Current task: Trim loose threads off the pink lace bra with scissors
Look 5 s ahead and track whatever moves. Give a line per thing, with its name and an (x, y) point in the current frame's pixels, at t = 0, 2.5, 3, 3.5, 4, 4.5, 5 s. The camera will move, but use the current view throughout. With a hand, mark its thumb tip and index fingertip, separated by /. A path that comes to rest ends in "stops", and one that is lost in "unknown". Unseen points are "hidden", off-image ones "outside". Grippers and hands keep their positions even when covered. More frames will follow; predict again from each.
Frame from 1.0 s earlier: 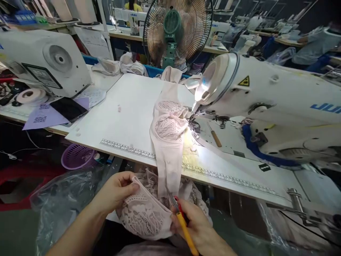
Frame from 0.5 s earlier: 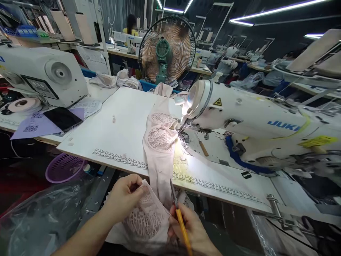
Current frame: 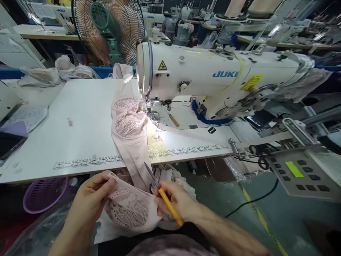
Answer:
scissors with orange and red handles: (161, 191) hidden hidden (160, 189) (156, 187) (156, 187) (147, 188)
pink lace bra: (129, 206) (129, 223) (130, 222) (128, 218) (124, 219) (124, 221) (120, 217)
left hand: (121, 181)/(115, 182) (135, 192)/(132, 194) (136, 190)/(132, 192) (129, 191)/(121, 197) (126, 199)/(118, 204) (127, 200)/(116, 203) (122, 194)/(119, 199)

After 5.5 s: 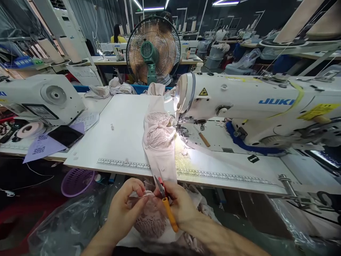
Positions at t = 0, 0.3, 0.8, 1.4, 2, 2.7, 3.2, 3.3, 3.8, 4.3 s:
scissors with orange and red handles: (165, 199) (168, 200) (174, 200) (173, 199) (179, 193) (189, 200) (190, 202) (190, 202) (190, 204) (187, 196)
pink lace bra: (149, 219) (151, 220) (154, 225) (156, 227) (159, 227) (161, 226) (162, 226) (162, 225) (163, 227) (164, 224)
left hand: (145, 195)/(140, 201) (149, 196)/(142, 203) (152, 198)/(147, 199) (156, 200)/(155, 205) (160, 197)/(158, 200) (158, 198)/(154, 189) (161, 201)/(156, 190) (161, 199)/(155, 190) (164, 202)/(156, 191) (161, 197)/(152, 189)
right hand: (148, 200)/(164, 201) (149, 203)/(166, 202) (153, 207)/(159, 204) (157, 206)/(160, 203) (161, 209)/(169, 200) (188, 224)/(202, 202) (187, 222)/(204, 205) (190, 223)/(203, 205) (187, 221)/(200, 207) (182, 221)/(199, 201)

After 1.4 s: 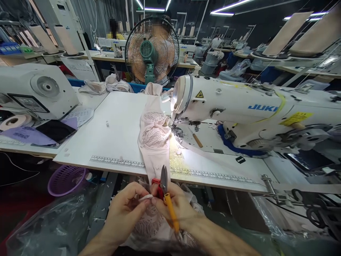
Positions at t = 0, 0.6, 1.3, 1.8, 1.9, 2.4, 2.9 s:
scissors with orange and red handles: (167, 196) (172, 191) (182, 198) (182, 199) (183, 199) (183, 201) (180, 193)
pink lace bra: (149, 223) (152, 223) (154, 223) (155, 222) (155, 222) (156, 223) (157, 220)
left hand: (151, 197)/(149, 201) (154, 194)/(152, 197) (152, 195)/(148, 187) (155, 198)/(150, 188) (155, 196)/(149, 187) (157, 198)/(151, 188) (155, 194)/(146, 186)
right hand: (151, 203)/(154, 200) (155, 205)/(162, 198) (179, 220)/(193, 199) (179, 218)/(196, 202) (181, 219)/(195, 202) (178, 217)/(192, 204) (174, 217)/(191, 198)

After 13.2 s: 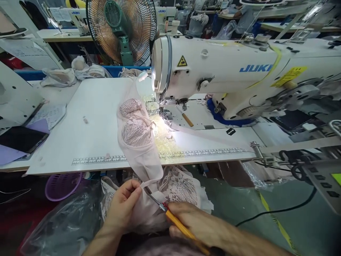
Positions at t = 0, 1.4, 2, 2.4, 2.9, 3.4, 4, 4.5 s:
scissors with orange and red handles: (167, 211) (175, 192) (173, 199) (171, 205) (182, 201) (195, 196) (178, 183) (185, 181)
pink lace bra: (149, 208) hidden (164, 203) (155, 215) (153, 218) (167, 230) (170, 230) (173, 223)
right hand: (167, 232)/(177, 224) (172, 197)/(185, 197) unknown

